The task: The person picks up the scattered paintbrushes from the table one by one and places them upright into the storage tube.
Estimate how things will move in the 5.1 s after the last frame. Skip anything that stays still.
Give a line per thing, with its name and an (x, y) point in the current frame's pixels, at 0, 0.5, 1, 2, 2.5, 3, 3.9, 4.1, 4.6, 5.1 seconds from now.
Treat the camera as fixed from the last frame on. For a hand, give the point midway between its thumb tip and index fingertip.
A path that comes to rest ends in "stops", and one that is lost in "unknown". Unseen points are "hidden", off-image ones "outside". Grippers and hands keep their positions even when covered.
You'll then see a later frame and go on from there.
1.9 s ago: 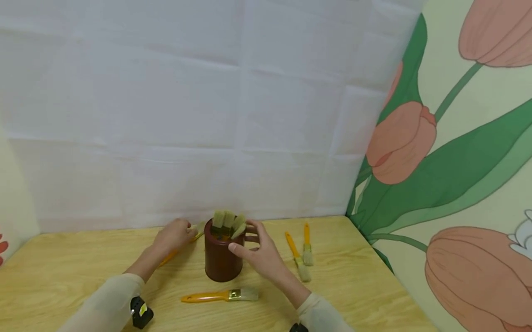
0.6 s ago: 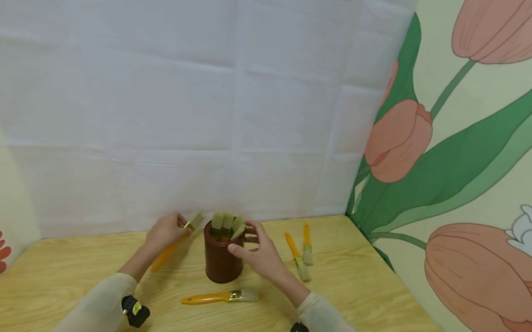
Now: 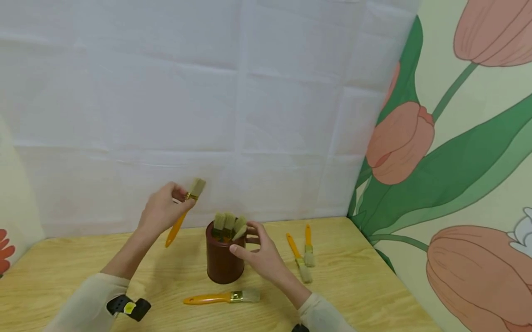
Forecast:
wide yellow-handled paintbrush: (185, 211) (206, 193) (218, 213) (221, 233) (222, 235) (220, 234) hidden hidden hidden hidden
dark brown storage tube: (225, 257) (225, 258) (225, 257) (226, 259) (226, 259) (227, 261) (222, 261) (219, 261) (217, 261) (222, 271)
left hand: (182, 199) (196, 186) (205, 204) (208, 226) (208, 232) (208, 229) (209, 233) (203, 233) (202, 233) (206, 241)
right hand: (231, 232) (231, 232) (230, 232) (231, 232) (231, 233) (232, 234) (229, 237) (228, 242) (235, 271) (244, 251)

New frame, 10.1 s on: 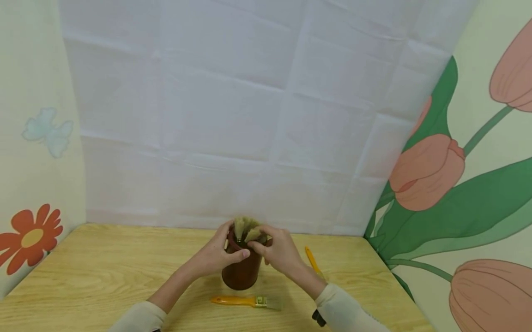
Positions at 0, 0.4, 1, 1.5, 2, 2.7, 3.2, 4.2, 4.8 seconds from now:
yellow-handled paintbrush: (315, 266) (315, 266) (315, 266) (315, 266) (318, 273) (323, 278) (325, 278) (292, 248) (272, 229)
right hand: (239, 238) (257, 225) (285, 243) (298, 261) (308, 271) (311, 277) (315, 279) (284, 244) (268, 224)

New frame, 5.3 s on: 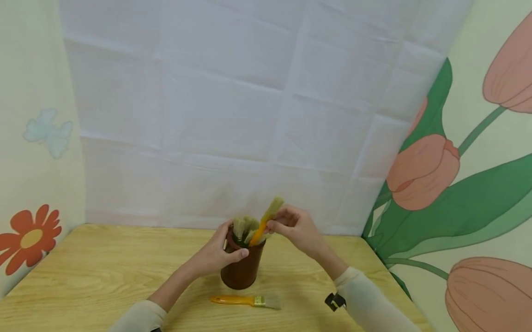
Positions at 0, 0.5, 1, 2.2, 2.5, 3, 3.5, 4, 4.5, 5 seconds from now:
yellow-handled paintbrush: (264, 223) (253, 238) (249, 244) hidden hidden hidden hidden hidden hidden hidden
right hand: (260, 225) (248, 236) (246, 243) (263, 225) (265, 220) (258, 226) (253, 235) (254, 240) (263, 247) (267, 246)

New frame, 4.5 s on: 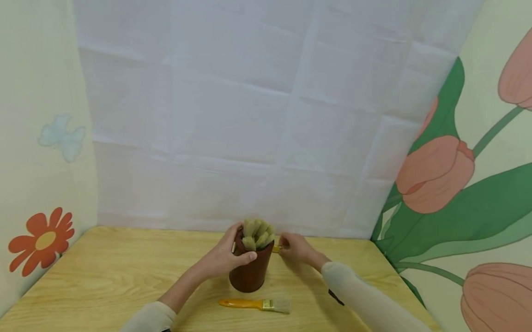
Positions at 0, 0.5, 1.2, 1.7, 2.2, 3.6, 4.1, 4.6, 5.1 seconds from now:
yellow-handled paintbrush: (277, 248) (278, 247) (293, 226) (295, 204) (274, 219) hidden hidden hidden hidden
right hand: (271, 249) (275, 249) (289, 226) (296, 198) (269, 209) (277, 236) (275, 266) (263, 297) (264, 307)

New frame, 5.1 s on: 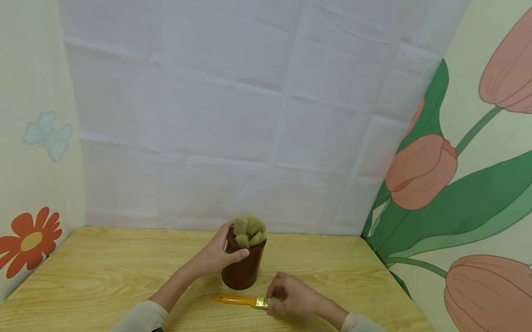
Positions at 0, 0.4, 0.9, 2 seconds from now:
yellow-handled paintbrush: (249, 302) (253, 298) (273, 273) (265, 218)
right hand: (258, 305) (262, 292) (276, 259) (264, 205)

